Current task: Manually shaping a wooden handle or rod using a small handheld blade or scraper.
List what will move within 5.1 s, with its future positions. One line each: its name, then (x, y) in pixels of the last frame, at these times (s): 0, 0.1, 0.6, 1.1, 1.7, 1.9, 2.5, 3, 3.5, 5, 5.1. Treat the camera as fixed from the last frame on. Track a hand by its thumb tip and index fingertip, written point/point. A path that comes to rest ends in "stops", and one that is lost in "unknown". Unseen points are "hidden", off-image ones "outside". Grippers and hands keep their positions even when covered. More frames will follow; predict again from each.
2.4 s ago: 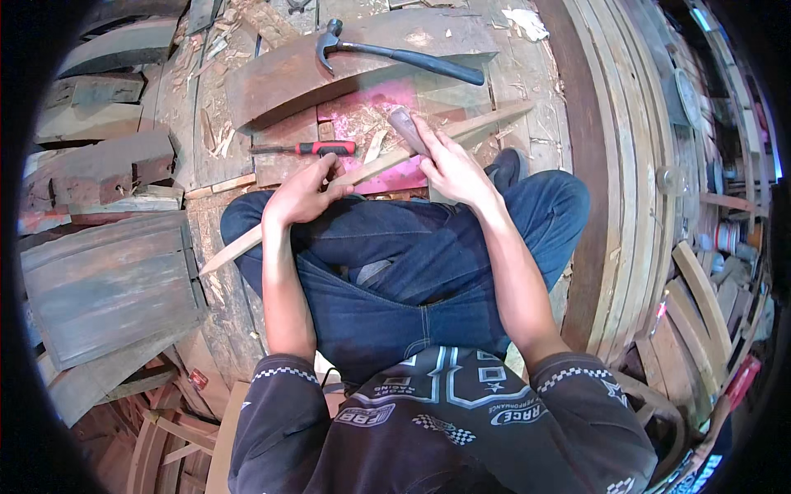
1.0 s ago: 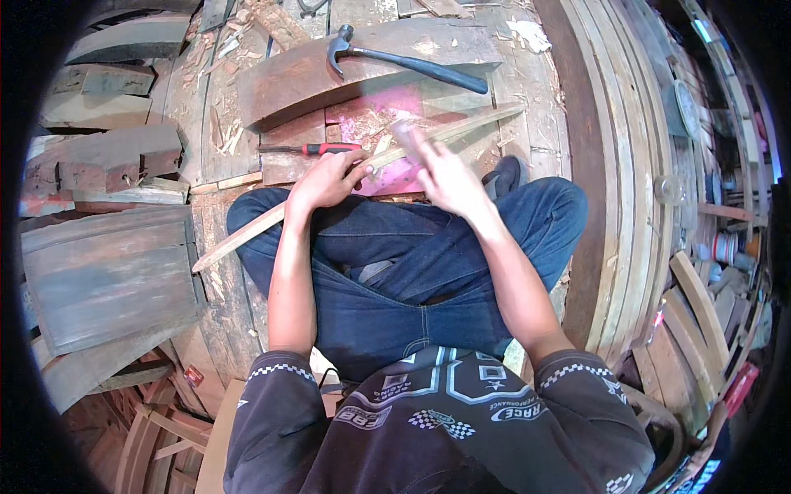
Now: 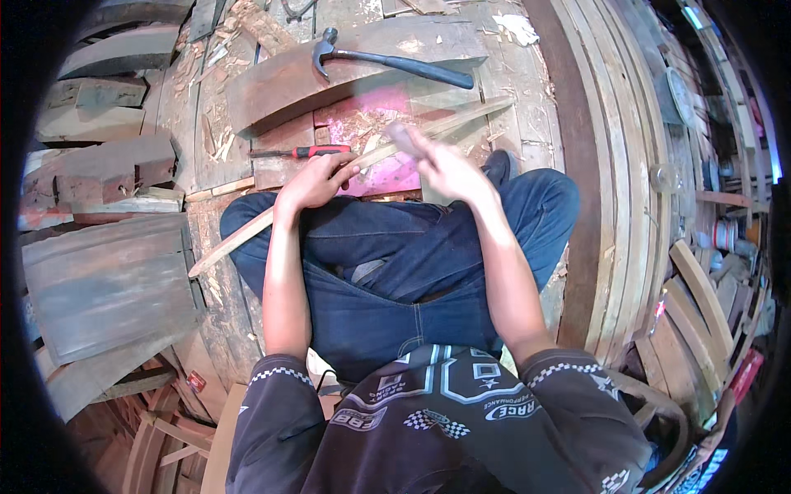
long brown handheld scraping tool: (412, 147) (442, 133) (407, 156) (407, 149) (409, 152) (443, 131) (428, 139) (409, 155) (416, 145) (410, 157) (426, 142)
right hand: (423, 166)/(412, 127) (448, 150)/(448, 113) (421, 175)/(404, 135) (416, 164)/(408, 124) (415, 169)/(408, 130) (443, 140)/(445, 108) (436, 152)/(432, 119) (419, 167)/(408, 131) (423, 157)/(413, 123) (422, 169)/(410, 135) (433, 152)/(426, 121)

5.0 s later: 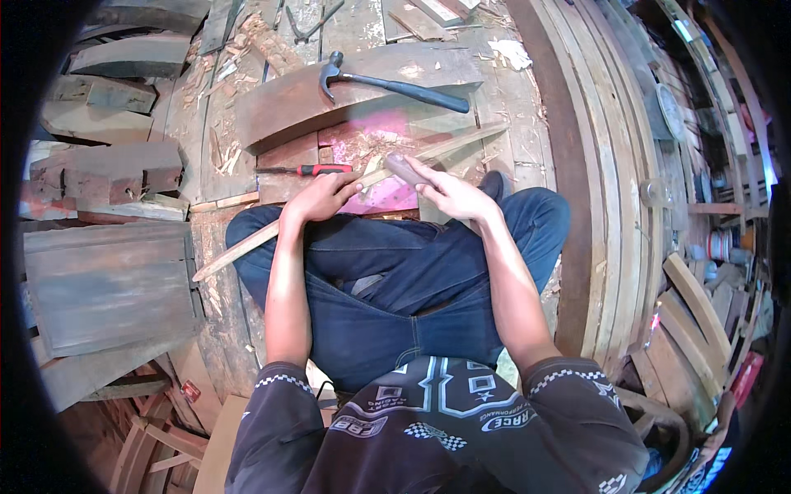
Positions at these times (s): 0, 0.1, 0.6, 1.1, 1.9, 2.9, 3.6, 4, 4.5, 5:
long pointed wooden rod: (351, 186) (351, 185) (352, 188) (355, 183) (350, 181) (331, 185) (327, 188) (324, 193) stops
long brown handheld scraping tool: (410, 175) (426, 162) (407, 178) (443, 151) (418, 161) stops
left hand: (361, 183)/(354, 185) (360, 185)/(359, 183) (359, 185)/(360, 182) (362, 181)/(361, 179) (373, 175)/(365, 162) (375, 166)/(367, 162) (380, 163)/(377, 163) (381, 167)/(371, 175) (385, 161)/(382, 168) (385, 168)/(373, 175)
right hand: (422, 187)/(411, 155) (432, 172)/(426, 142) (418, 194)/(404, 160) (447, 163)/(448, 138) (424, 174)/(420, 140) (421, 172)/(421, 139) (418, 174)/(421, 139) stops

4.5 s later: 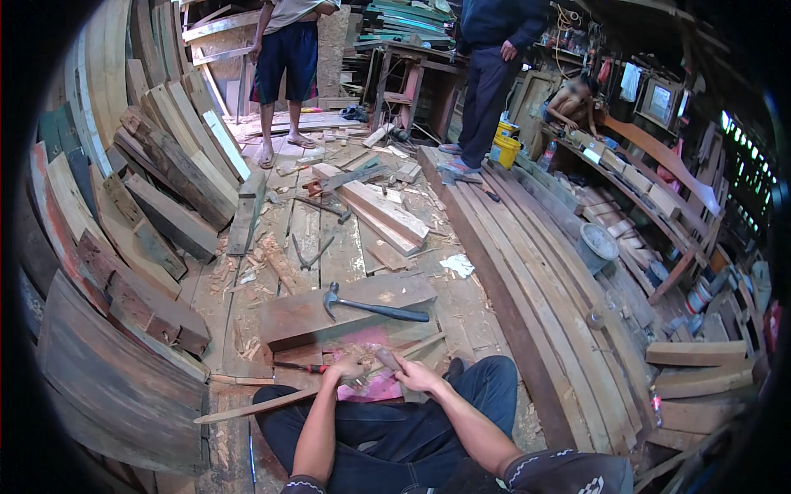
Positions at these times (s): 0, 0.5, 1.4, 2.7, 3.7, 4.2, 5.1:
left hand: (372, 364)/(370, 370) (373, 369)/(364, 376) (370, 366)/(365, 374) (357, 376)/(354, 380) (360, 374)/(355, 380) (360, 376)/(357, 375) (360, 375)/(353, 381)

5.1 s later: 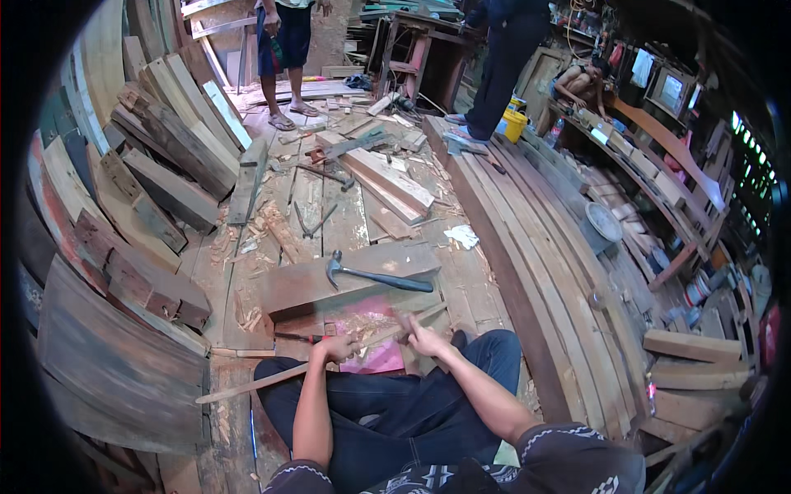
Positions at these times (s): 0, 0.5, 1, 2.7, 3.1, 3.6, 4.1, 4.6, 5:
long pointed wooden rod: (325, 359) (326, 361) (323, 366) (315, 366) (314, 370) (304, 370) (302, 372) stops
long brown handheld scraping tool: (409, 327) (405, 334) (386, 344) (382, 347) (409, 332) (388, 338) (387, 335) (400, 323) (383, 330)
right hand: (409, 338)/(409, 316) (409, 342)/(401, 316) (393, 355)/(384, 328) (392, 351)/(389, 326) (411, 341)/(414, 317) (392, 349)/(384, 322) (394, 343)/(385, 319) (402, 331)/(398, 305) (389, 343)/(380, 318)

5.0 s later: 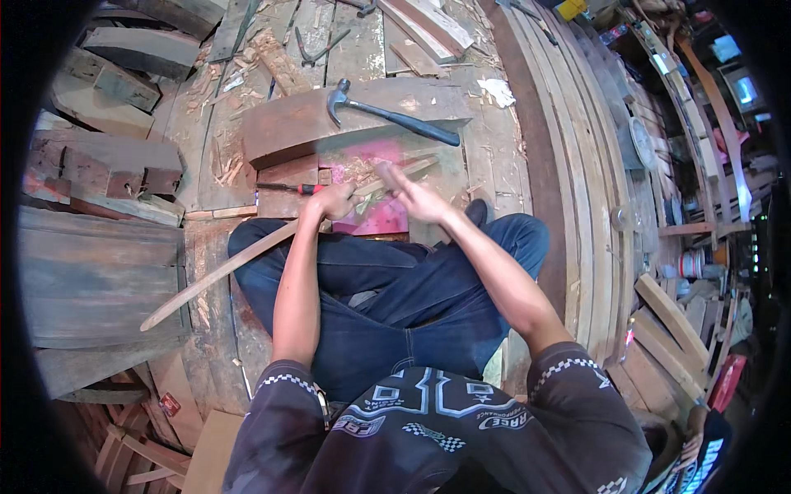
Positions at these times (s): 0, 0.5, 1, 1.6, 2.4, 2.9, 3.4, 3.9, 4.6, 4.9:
long pointed wooden rod: (287, 232) (292, 224) (288, 231) (285, 229) (285, 230) (297, 222) (286, 216) (282, 219) (281, 218) (268, 226)
long brown handheld scraping tool: (393, 180) (416, 169) (398, 174) (421, 160) (408, 170) (420, 174) (402, 172) (393, 171) (392, 174) (382, 176)
left hand: (361, 197)/(353, 193) (369, 195)/(361, 189) (357, 200)/(351, 194) (363, 196)/(357, 190) (360, 198)/(354, 194) (367, 198)/(370, 184) (363, 191)/(357, 194) (361, 190)/(356, 194) (367, 183)/(358, 194) (360, 190)/(347, 200)
right hand: (398, 197)/(391, 165) (417, 181)/(418, 149) (402, 188)/(399, 157) (420, 173)/(419, 143) (411, 183)/(408, 155) (422, 186)/(413, 156) (402, 182)/(399, 154) (394, 182)/(391, 153) (398, 184)/(388, 155) (386, 188)/(378, 155)

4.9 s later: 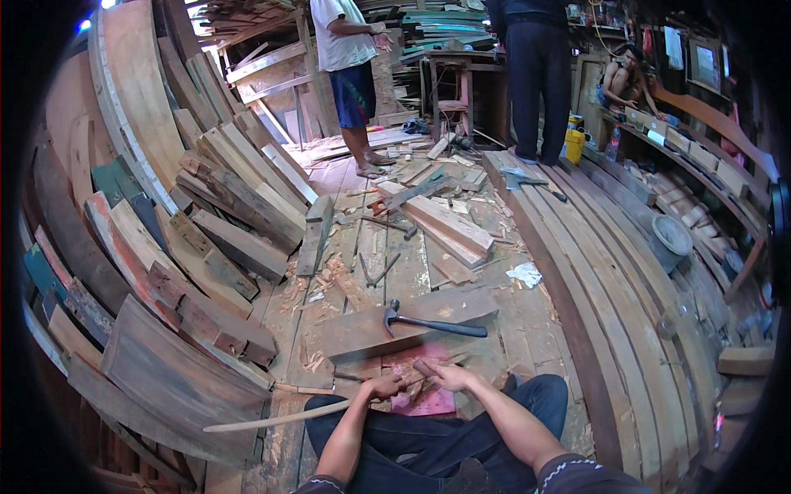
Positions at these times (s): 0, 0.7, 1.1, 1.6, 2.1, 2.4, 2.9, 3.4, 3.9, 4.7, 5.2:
long pointed wooden rod: (337, 406) (342, 423) stops
long brown handheld scraping tool: (429, 372) (427, 376) (434, 368) (438, 365) (446, 369) (431, 371) (441, 361) (436, 370) (448, 364) (453, 359) (434, 362)
right hand: (433, 380)/(424, 356) (431, 385)/(425, 362) (435, 376)/(429, 352) (438, 377)/(435, 354) (448, 376)/(442, 352) (434, 380)/(426, 356) (443, 371)/(438, 350) (442, 378)/(429, 357) (448, 372)/(443, 351) (455, 369)/(450, 346) (436, 371)/(431, 349)

